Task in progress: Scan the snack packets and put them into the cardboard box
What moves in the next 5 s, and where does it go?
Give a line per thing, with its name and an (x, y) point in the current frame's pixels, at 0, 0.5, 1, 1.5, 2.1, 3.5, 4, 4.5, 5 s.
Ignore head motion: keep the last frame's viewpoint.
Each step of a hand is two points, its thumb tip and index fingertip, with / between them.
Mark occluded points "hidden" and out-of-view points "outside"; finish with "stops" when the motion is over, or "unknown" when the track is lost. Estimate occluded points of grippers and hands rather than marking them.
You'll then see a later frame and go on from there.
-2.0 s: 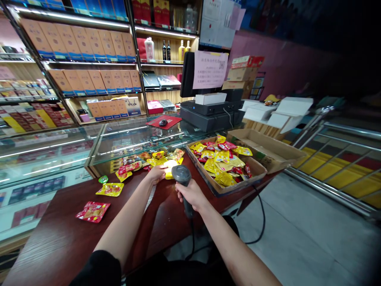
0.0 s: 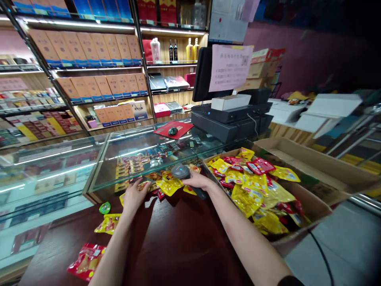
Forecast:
grey handheld barcode scanner: (186, 176) (181, 185) (204, 207) (217, 205) (214, 203) (217, 229) (220, 224) (266, 198) (354, 183)
small gold snack packet: hidden hidden hidden hidden (186, 192) (195, 177) (196, 178) (230, 192) (289, 177)
yellow snack packet: (170, 186) (174, 194) (195, 227) (198, 248) stops
red snack packet: hidden hidden (180, 239) (179, 248) (178, 262) stops
dark red snack packet: (160, 193) (167, 210) (179, 236) stops
bunch of small gold snack packets: (193, 168) (187, 172) (189, 216) (198, 205) hidden hidden hidden hidden hidden
left hand: (151, 184)/(144, 180) (169, 188)/(166, 184) (183, 218)/(181, 207) (183, 201)/(175, 196) (186, 201)/(179, 198) (196, 182)/(192, 174) (197, 182)/(194, 176) (234, 184)/(228, 179) (304, 171)/(286, 165)
right hand: (184, 183)/(179, 175) (185, 195)/(176, 186) (206, 223)/(194, 208) (210, 215)/(204, 202) (207, 213)/(200, 200) (207, 237)/(209, 242) (211, 231)/(208, 226) (256, 203)/(246, 190) (334, 189)/(325, 180)

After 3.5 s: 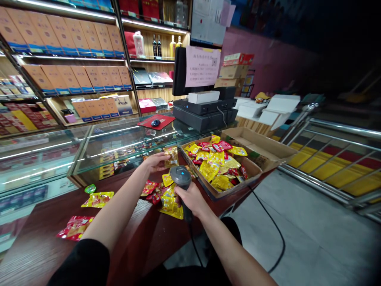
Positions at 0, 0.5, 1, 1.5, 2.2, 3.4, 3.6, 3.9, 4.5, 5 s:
grey handheld barcode scanner: (182, 184) (185, 180) (214, 159) (262, 144) (192, 176) (194, 197) (193, 197) (193, 186) (183, 189) (184, 190)
small gold snack packet: (171, 155) (172, 155) (195, 162) (235, 149) hidden hidden hidden hidden hidden hidden
yellow snack packet: (172, 208) (172, 208) (172, 208) (172, 208) (172, 208) (176, 210) (174, 209) (168, 188) (166, 162) (168, 162)
left hand: (171, 157)/(169, 153) (171, 157)/(170, 154) (197, 155)/(195, 153) (242, 143)/(235, 141) (168, 173)/(166, 168) (171, 208)/(172, 197) (170, 211)/(170, 203) (170, 196)/(169, 192) (170, 163)/(168, 162) (171, 164)/(170, 161)
right hand: (175, 190)/(176, 192) (178, 185)/(177, 183) (207, 162)/(203, 156) (252, 149)/(249, 144) (186, 183)/(182, 173) (188, 201)/(187, 198) (187, 203)/(185, 198) (186, 193)/(183, 184) (177, 197)/(176, 199) (178, 198)/(178, 201)

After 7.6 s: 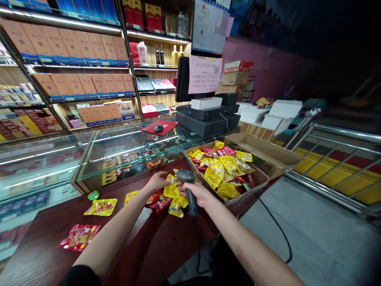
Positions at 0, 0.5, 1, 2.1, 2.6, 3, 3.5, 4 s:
grey handheld barcode scanner: (188, 183) (185, 179) (192, 187) (187, 204) (200, 184) (241, 167) (247, 171) (200, 193)
yellow snack packet: (171, 190) (165, 186) (175, 173) (176, 173) (181, 173) (214, 154) hidden hidden
left hand: (172, 183)/(169, 175) (172, 174)/(171, 169) (175, 172)/(173, 170) (178, 168)/(172, 169) (183, 169)/(178, 168) (221, 160)/(214, 158) (220, 158)/(214, 158) (177, 194)/(179, 190)
right hand: (182, 188)/(180, 184) (181, 185)/(177, 178) (185, 190)/(184, 187) (179, 211)/(179, 210) (193, 188)/(190, 182) (233, 172)/(230, 168) (237, 176)/(232, 169) (193, 197)/(190, 191)

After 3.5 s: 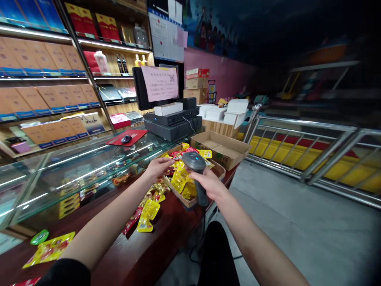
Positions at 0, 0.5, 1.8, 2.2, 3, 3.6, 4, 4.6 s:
grey handheld barcode scanner: (196, 169) (162, 200) (155, 207) (151, 216) (151, 216) (180, 163) (221, 152) (176, 164)
yellow snack packet: (148, 215) (148, 215) (138, 190) (141, 184) (141, 184) (166, 161) (207, 159) hidden
left hand: (176, 161)/(173, 162) (141, 207)/(143, 203) (133, 190)/(132, 191) (137, 184)/(136, 184) (137, 184)/(136, 183) (166, 158)/(165, 158) (211, 154)/(206, 153) (160, 164)/(158, 164)
right hand: (189, 176)/(186, 170) (154, 207)/(153, 200) (145, 216)/(146, 210) (140, 224)/(146, 231) (141, 224)/(143, 228) (173, 168)/(172, 165) (214, 156)/(212, 153) (171, 171)/(168, 166)

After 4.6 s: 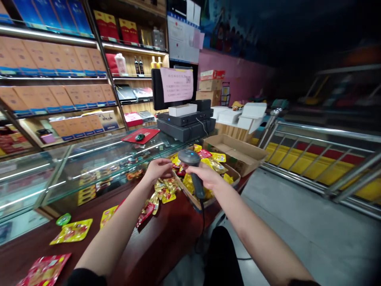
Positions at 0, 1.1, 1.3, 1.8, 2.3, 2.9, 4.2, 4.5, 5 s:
grey handheld barcode scanner: (192, 164) (147, 197) (154, 187) (164, 189) (162, 211) (164, 210) (217, 148) (218, 151) (168, 180)
red snack packet: hidden (135, 205) (137, 193) (153, 191) (154, 177) (156, 176) (195, 151) (190, 163) (190, 163)
left hand: (175, 164)/(172, 163) (134, 210)/(139, 202) (134, 192)/(136, 196) (147, 190)/(149, 187) (150, 176)/(149, 174) (152, 175)/(150, 173) (198, 142)/(195, 141) (192, 140)/(189, 138) (138, 172)/(139, 169)
right hand: (186, 171)/(183, 166) (140, 204)/(139, 199) (147, 194)/(147, 188) (157, 195)/(155, 188) (154, 218)/(156, 221) (157, 219)/(158, 223) (210, 152)/(208, 148) (211, 155)/(208, 151) (161, 186)/(159, 180)

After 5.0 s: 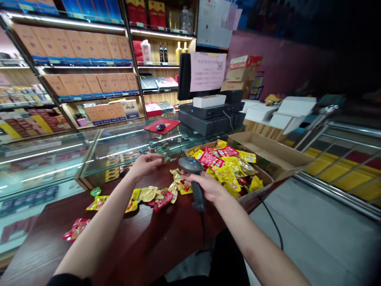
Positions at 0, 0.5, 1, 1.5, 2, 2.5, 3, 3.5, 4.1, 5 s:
grey handheld barcode scanner: (193, 172) (167, 188) (175, 190) (186, 193) (194, 201) (189, 213) (186, 212) (187, 211) (212, 182) (244, 161)
pale gold snack packet: (148, 194) (148, 194) (159, 194) (165, 198) (170, 178) (179, 177) (178, 177) (178, 178) (188, 176) hidden
yellow snack packet with red picture: (133, 200) (133, 200) (138, 205) (143, 209) (140, 213) stops
left hand: (163, 161)/(162, 158) (137, 185)/(138, 181) (157, 197)/(156, 189) (167, 198)/(164, 194) (174, 175)/(172, 173) (183, 176)/(181, 172) (181, 175)/(180, 171) (181, 175)/(181, 172) (196, 167)/(191, 166) (210, 152)/(206, 153)
right hand: (186, 177)/(183, 171) (160, 193)/(159, 187) (168, 195)/(168, 189) (179, 197)/(177, 191) (184, 205)/(183, 199) (177, 216)/(182, 218) (175, 217)/(178, 217) (176, 215)/(179, 217) (201, 183)/(201, 178) (233, 164)/(231, 158)

